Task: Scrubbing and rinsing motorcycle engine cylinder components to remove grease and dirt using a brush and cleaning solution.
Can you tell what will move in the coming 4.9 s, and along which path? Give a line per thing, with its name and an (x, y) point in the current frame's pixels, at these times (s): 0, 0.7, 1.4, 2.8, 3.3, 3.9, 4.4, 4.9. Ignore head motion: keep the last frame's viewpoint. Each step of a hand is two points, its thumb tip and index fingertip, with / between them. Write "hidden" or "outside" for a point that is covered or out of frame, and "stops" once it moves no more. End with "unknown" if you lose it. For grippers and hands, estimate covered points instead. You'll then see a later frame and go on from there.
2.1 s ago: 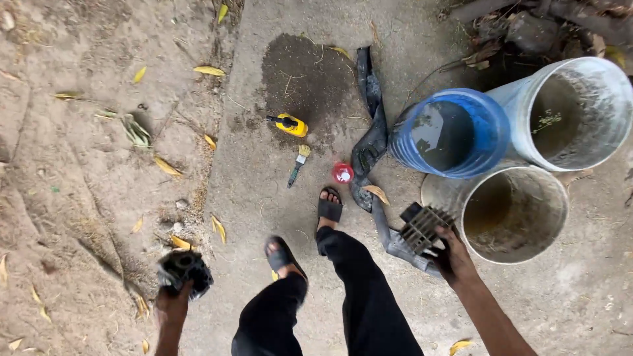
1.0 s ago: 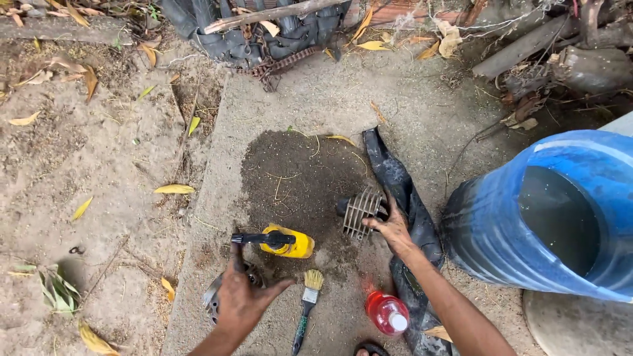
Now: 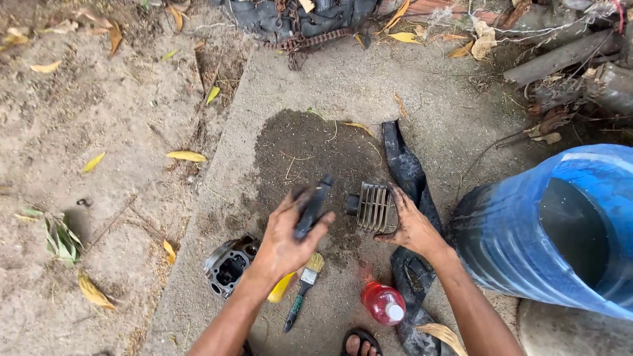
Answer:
finned engine cylinder block: (375, 208) (374, 217) (387, 217) (389, 228) (389, 228) (388, 228) (385, 226) (393, 225)
yellow spray bottle: (288, 270) (303, 310) (300, 308) (290, 319) (293, 320) (313, 319) (306, 327) (307, 315)
left hand: (331, 222)/(322, 211) (355, 249)/(342, 240) (340, 242)/(335, 236) (376, 272)/(369, 257) (386, 263)/(375, 249) (355, 251)/(339, 237) (338, 259)/(325, 245) (351, 250)/(340, 237)
right hand: (374, 243)/(389, 184) (374, 257)/(393, 197) (394, 226)/(412, 219) (418, 250)/(425, 259) (435, 264)/(437, 255) (388, 249)/(402, 225) (387, 242)/(394, 217) (413, 247)/(415, 225)

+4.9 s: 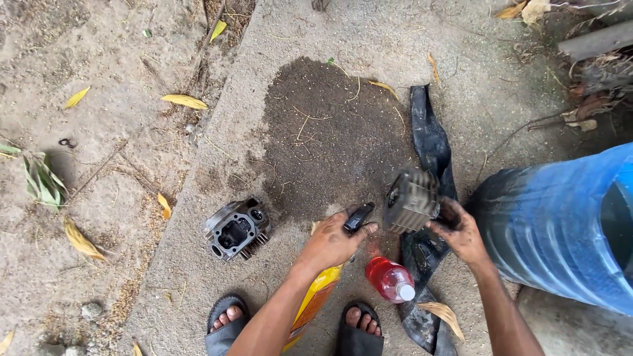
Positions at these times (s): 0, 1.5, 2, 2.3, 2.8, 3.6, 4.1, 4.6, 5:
finned engine cylinder block: (410, 201) (432, 222) (430, 221) (430, 223) (430, 220) stops
yellow spray bottle: (318, 290) (354, 284) (350, 191) (331, 162) stops
paintbrush with dark green handle: (350, 253) (350, 253) (350, 253) (350, 253) (311, 254) (429, 211) (417, 221) (418, 219) (423, 213)
left hand: (373, 227)/(359, 210) (413, 236)/(403, 219) (395, 174)/(379, 141) (358, 153)/(306, 102) (278, 294)/(309, 293) (408, 224)/(413, 219) (399, 230)/(398, 223) (404, 225)/(403, 220) (409, 223)/(400, 223)
right hand: (429, 226)/(435, 204) (470, 217)/(462, 216) (462, 216)/(461, 211) (446, 219)/(458, 205) (442, 213)/(457, 197) (447, 208)/(452, 193) stops

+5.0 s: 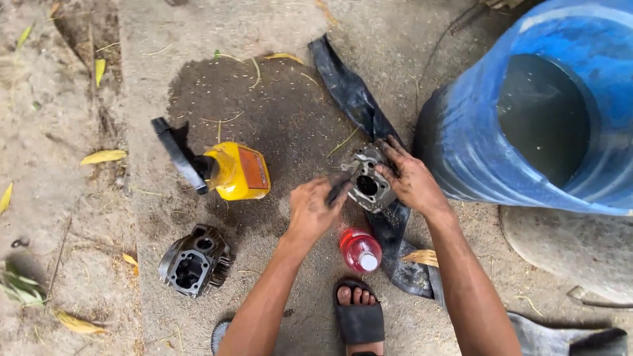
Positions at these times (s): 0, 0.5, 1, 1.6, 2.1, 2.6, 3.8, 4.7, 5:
finned engine cylinder block: (370, 180) (358, 178) (354, 183) (354, 186) (357, 183) stops
paintbrush with dark green handle: (340, 186) (333, 205) (317, 192) (313, 215) (338, 216) (340, 226) (341, 200) (328, 190) (319, 199)
left hand: (348, 193)/(342, 196) (340, 207)/(338, 209) (330, 195)/(324, 198) (332, 217)/(330, 221) (350, 219)/(348, 217) (348, 220)/(346, 227) (333, 211)/(329, 210) (339, 201)/(330, 205) (332, 205)/(326, 207)
right hand: (375, 166)/(375, 143) (368, 172)/(381, 152) (366, 177)/(382, 154) (369, 176)/(381, 156) (378, 165)/(380, 156) (379, 163)/(383, 157) (379, 162)/(380, 151) stops

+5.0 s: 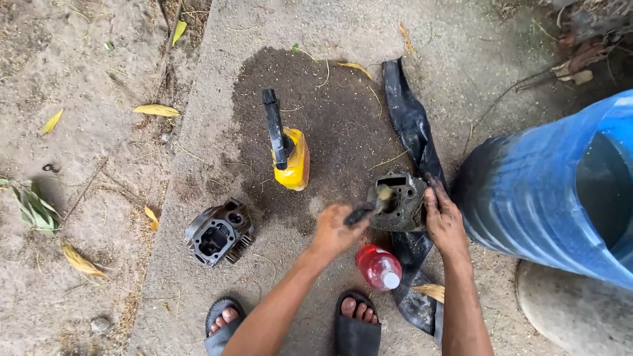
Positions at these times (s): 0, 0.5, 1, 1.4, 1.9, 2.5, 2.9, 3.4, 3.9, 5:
finned engine cylinder block: (398, 201) (407, 206) (397, 202) (395, 201) (397, 202) (395, 206) (395, 203) (396, 207) (400, 190) (412, 187)
paintbrush with dark green handle: (365, 209) (396, 190) (363, 239) (363, 248) (358, 235) (358, 195) (354, 198) (331, 224) (343, 210) (373, 213)
left hand: (371, 218)/(362, 218) (401, 197)/(396, 192) (369, 246)/(369, 237) (367, 257)/(366, 249) (362, 249)/(361, 243) (366, 198)/(360, 199) (362, 209)/(357, 207) (341, 228)/(341, 222) (350, 218)/(350, 208) (374, 223)/(380, 212)
right hand: (427, 188)/(428, 182) (428, 187)/(428, 180) (426, 186)/(427, 178) (425, 186)/(428, 181) (426, 186)/(429, 181) (427, 187)/(430, 184) (425, 192)/(431, 192) (387, 208)/(421, 179) (404, 217)/(409, 177) (435, 207)/(433, 158)

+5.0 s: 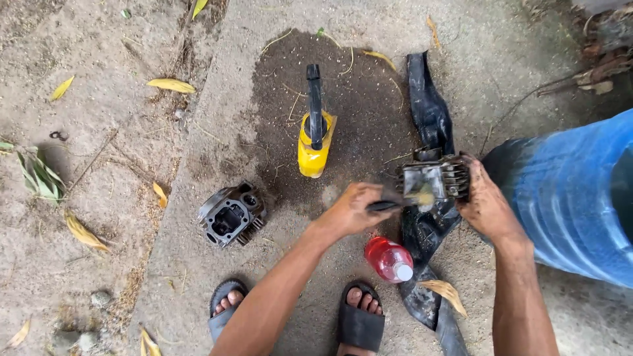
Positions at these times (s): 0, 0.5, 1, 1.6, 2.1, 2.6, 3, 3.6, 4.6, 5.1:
finned engine cylinder block: (433, 181) (436, 179) (433, 180) (428, 203) (425, 205) (407, 197) (404, 200) (402, 196) (421, 176) (423, 162)
paintbrush with dark green handle: (394, 204) (379, 185) (386, 195) (405, 217) (368, 227) (382, 217) (368, 200) (359, 181) (383, 203) (384, 194)
left hand: (394, 213)/(401, 203) (387, 196)/(389, 187) (393, 200)/(394, 192) (408, 224)/(409, 218) (374, 236)/(373, 231) (386, 223)/(381, 219) (375, 203)/(372, 202) (365, 192)/(363, 190) (388, 217)/(391, 201) (384, 203)/(386, 196)
right hand: (455, 202)/(459, 153) (455, 202)/(460, 159) (453, 206)/(455, 160) (425, 228)/(441, 205) (417, 234)/(435, 207) (396, 226)/(412, 201) (393, 223)/(399, 200) (387, 218)/(396, 194) (430, 174)/(431, 151) (436, 139)/(432, 129)

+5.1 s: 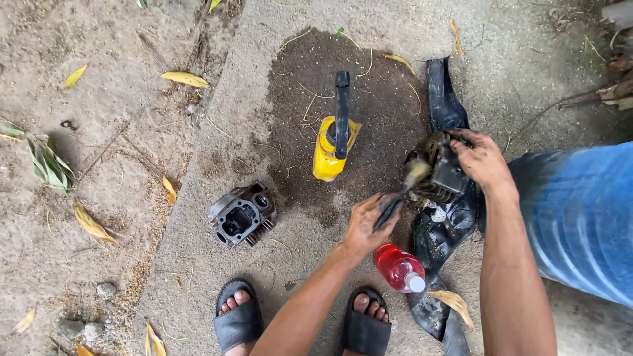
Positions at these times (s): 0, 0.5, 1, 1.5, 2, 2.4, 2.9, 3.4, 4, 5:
finned engine cylinder block: (438, 168) (430, 165) (435, 164) (435, 169) (439, 173) (437, 170) (442, 174) (447, 173) (438, 186) (436, 187)
paintbrush with dark green handle: (397, 199) (385, 211) (367, 204) (395, 199) (386, 200) (396, 187) (390, 211) (383, 205) (395, 217) (392, 205)
left hand: (396, 208)/(399, 202) (401, 221)/(403, 217) (393, 209)/(394, 202) (399, 207)/(398, 201) (394, 202)/(395, 192) (403, 197)/(403, 191) (390, 222)/(389, 212) (385, 220)/(379, 213) (399, 232)/(403, 224) (395, 213)/(397, 207)
right hand: (453, 145)/(448, 134) (444, 135)/(449, 129) (415, 190)/(467, 159) (426, 158)/(454, 145) (429, 157)/(459, 153) (429, 157)/(459, 155) (445, 160)/(462, 158) (466, 166)/(475, 166) (462, 167)/(460, 154) (465, 166)/(456, 159)

